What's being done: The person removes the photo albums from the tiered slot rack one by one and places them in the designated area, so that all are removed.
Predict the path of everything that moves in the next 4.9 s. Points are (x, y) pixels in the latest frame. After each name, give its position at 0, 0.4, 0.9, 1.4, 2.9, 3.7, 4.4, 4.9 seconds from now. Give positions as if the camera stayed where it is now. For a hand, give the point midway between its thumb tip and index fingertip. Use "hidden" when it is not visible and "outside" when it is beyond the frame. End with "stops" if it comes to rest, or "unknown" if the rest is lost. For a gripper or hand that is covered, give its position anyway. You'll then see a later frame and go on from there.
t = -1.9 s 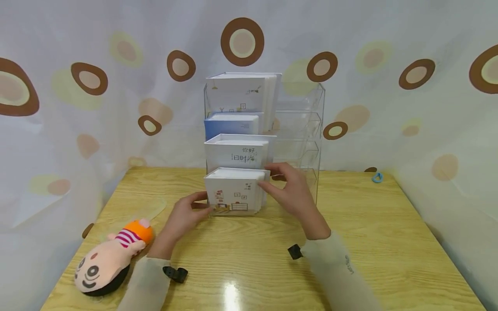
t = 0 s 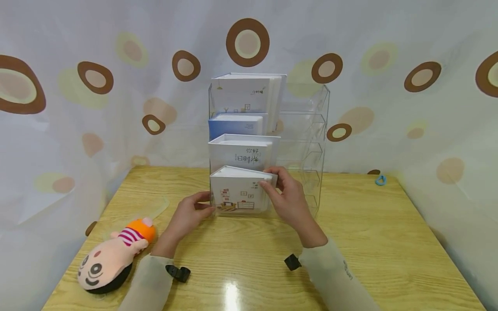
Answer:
white photo album with armchair and dresser illustration: (240, 190) (242, 190) (244, 188) (246, 189) (242, 234) (230, 258) (225, 262) (225, 262)
right hand: (266, 178) (269, 176) (272, 175) (276, 175) (268, 202) (256, 221) (251, 226) (251, 227)

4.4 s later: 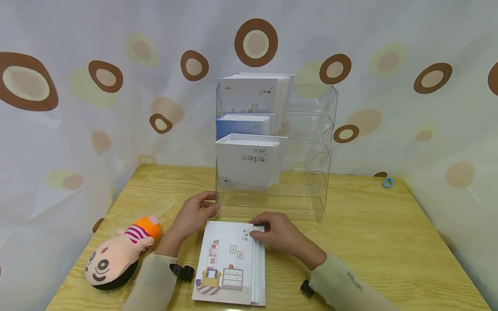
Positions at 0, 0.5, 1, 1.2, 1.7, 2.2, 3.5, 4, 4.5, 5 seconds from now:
right hand: (256, 226) (256, 227) (258, 226) (258, 226) (259, 216) (265, 200) (282, 167) (288, 160) (284, 155) (278, 151)

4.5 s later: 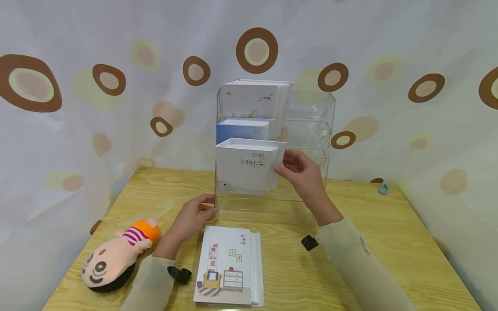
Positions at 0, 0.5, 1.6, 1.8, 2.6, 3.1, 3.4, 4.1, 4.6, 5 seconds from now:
white photo album with black Chinese lettering: (247, 168) (248, 168) (247, 168) (247, 168) (250, 164) (253, 162) (254, 162) (265, 160) (272, 168) (276, 177)
right hand: (283, 160) (277, 155) (271, 149) (271, 149) (276, 145) (279, 144) (280, 144) (292, 141) (299, 148) (304, 157)

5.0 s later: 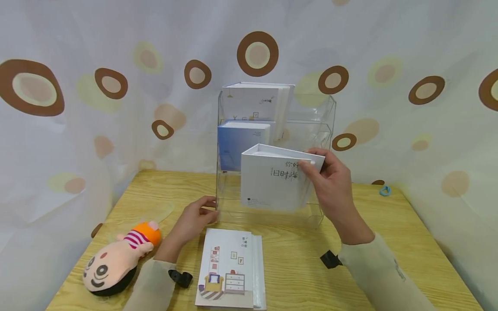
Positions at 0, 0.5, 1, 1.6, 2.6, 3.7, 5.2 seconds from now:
white photo album with black Chinese lettering: (277, 180) (281, 205) (292, 224) (298, 245) (297, 259) (292, 272) (290, 272)
right hand: (305, 159) (307, 180) (317, 196) (320, 210) (311, 219) (300, 231) (298, 233)

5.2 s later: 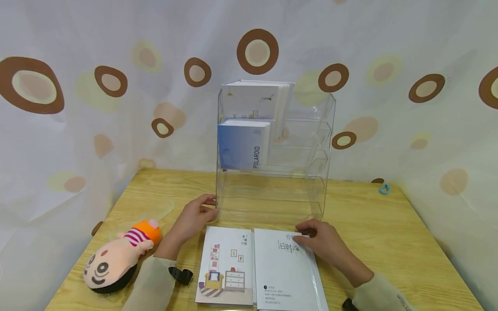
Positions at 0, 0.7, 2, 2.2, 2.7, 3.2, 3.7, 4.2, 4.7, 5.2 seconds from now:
right hand: (298, 231) (298, 231) (298, 210) (296, 197) (287, 165) (280, 144) (275, 136) (270, 129) (262, 125) (261, 126)

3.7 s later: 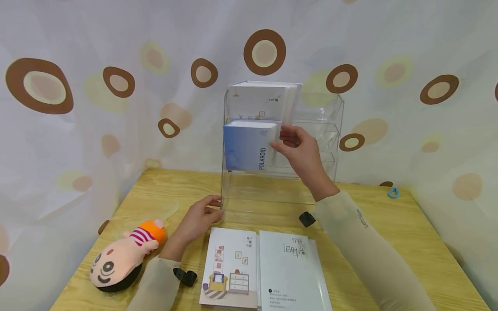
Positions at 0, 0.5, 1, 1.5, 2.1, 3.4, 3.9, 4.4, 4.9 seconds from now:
blue Polaroid photo album: (251, 147) (250, 147) (251, 147) (251, 147) (252, 146) (254, 142) (257, 139) (264, 141) (272, 145)
right hand: (281, 137) (276, 130) (268, 126) (267, 127) (268, 126) (271, 122) (276, 120) (282, 123) (291, 125)

